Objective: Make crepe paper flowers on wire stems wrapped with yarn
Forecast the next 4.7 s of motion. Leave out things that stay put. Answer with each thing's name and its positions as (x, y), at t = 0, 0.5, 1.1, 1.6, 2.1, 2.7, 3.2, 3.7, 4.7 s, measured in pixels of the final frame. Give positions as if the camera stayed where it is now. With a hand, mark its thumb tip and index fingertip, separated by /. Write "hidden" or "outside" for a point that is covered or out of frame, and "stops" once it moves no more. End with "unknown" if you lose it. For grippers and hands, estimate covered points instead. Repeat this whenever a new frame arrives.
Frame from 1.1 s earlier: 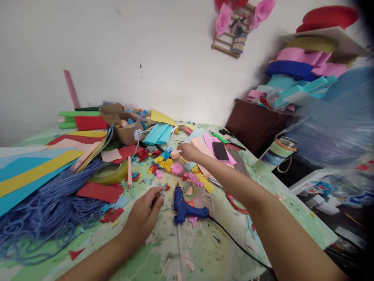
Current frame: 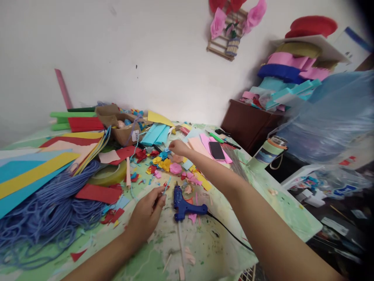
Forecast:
blue hot glue gun: (182, 206) (182, 206) (182, 206) (182, 206) (182, 204) (195, 189) (198, 197) (198, 196) (198, 194)
wire stem wrapped in light blue yarn: (164, 187) (168, 184) (167, 185) (166, 184) (153, 176) (157, 180) (163, 183) (165, 185) (167, 187)
red crepe paper flower: hidden hidden (162, 149) (162, 180) stops
left hand: (165, 196)/(166, 191) (164, 197)/(166, 191) (165, 196)/(166, 191) (165, 196)/(165, 191) (156, 186)/(153, 179) (158, 190)/(155, 183) (162, 194)/(160, 189) (164, 195)/(163, 191) (166, 197)/(164, 193)
right hand: (168, 151)/(169, 149) (153, 153)/(157, 151) (164, 149)/(165, 146) (166, 179)/(163, 175) (196, 215)/(190, 204) (194, 199)/(193, 194) (197, 211)/(195, 208) unknown

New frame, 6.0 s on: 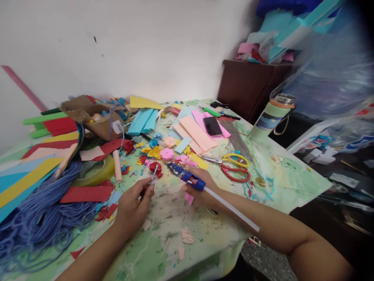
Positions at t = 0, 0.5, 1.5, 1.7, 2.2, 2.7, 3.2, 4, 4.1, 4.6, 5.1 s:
blue hot glue gun: (187, 176) (224, 159) stops
wire stem wrapped in light blue yarn: (154, 175) (143, 171) (140, 172) (142, 172) (148, 174) (149, 176) (149, 177) (149, 178) stops
red crepe paper flower: (155, 168) (155, 168) (160, 166) (160, 159) (150, 171) (151, 172) (156, 170) (157, 168) (157, 168) (156, 169) (154, 170)
left hand: (152, 186)/(153, 181) (144, 183)/(143, 175) (142, 180)/(142, 175) (141, 181)/(143, 175) (146, 184)/(148, 177) (147, 185)/(151, 179) stops
right hand: (181, 186)/(190, 184) (225, 168)/(232, 165) (161, 167)/(159, 165) (159, 161)/(158, 158) (153, 170)/(150, 164) (153, 170)/(155, 164) stops

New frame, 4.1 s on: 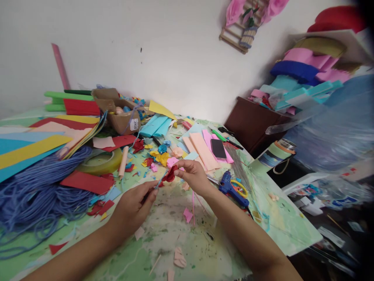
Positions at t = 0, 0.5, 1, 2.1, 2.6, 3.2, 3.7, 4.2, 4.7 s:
wire stem wrapped in light blue yarn: (159, 183) (158, 184) (158, 186) (163, 185) (172, 196) (173, 199) (135, 154) outside (134, 119)
red crepe paper flower: (170, 175) (169, 175) (167, 176) (172, 180) (177, 194) (183, 200) (153, 153) outside (161, 100)
left hand: (156, 190)/(158, 183) (156, 191)/(158, 183) (157, 191)/(160, 185) (159, 196)/(163, 187) (159, 207)/(169, 199) (158, 210)/(173, 205) (129, 157)/(136, 155) outside (151, 116)/(146, 120)
right hand: (171, 173)/(172, 172) (171, 173)/(171, 172) (171, 173)/(170, 172) (177, 175)/(178, 164) (193, 156)/(197, 158) (187, 164)/(189, 165) (232, 168)/(230, 171) (233, 172)/(229, 173) (237, 158)/(232, 160)

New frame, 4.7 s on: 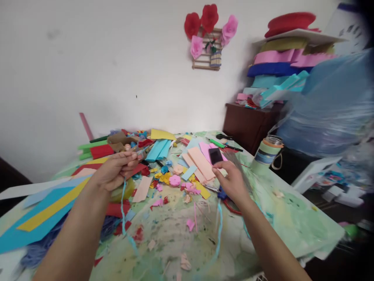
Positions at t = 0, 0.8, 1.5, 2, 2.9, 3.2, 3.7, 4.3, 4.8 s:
wire stem wrapped in light blue yarn: (130, 161) (163, 165) (159, 164) (166, 168) (166, 170) (166, 170) (166, 170) (153, 164) (150, 166)
red crepe paper flower: (144, 144) (173, 154) (170, 154) (178, 163) (176, 166) (176, 165) (177, 164) (163, 156) (160, 157)
left hand: (140, 156)/(138, 158) (168, 164)/(165, 169) (163, 165)/(162, 167) (167, 170)/(166, 172) (167, 169)/(167, 172) (168, 169)/(167, 172) (168, 170)/(168, 173) (152, 164)/(152, 164) (151, 169)/(148, 167)
right hand: (214, 168)/(212, 170) (179, 161)/(179, 163) (186, 156)/(186, 158) (187, 157)/(179, 158) (181, 168)/(178, 165) (181, 168)/(178, 163) (182, 165)/(182, 165) (209, 144)/(208, 154) (183, 160)/(189, 171)

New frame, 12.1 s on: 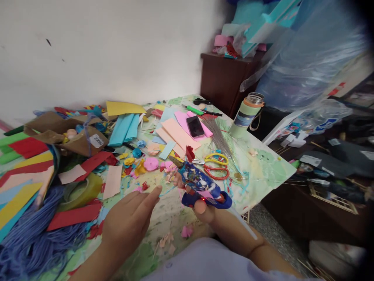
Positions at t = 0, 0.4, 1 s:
wire stem wrapped in light blue yarn: (164, 187) (121, 176) (120, 178)
red crepe paper flower: (190, 153) (148, 138) (154, 150)
left hand: (154, 198)/(160, 188) (113, 191)/(116, 184) (106, 190)/(108, 182)

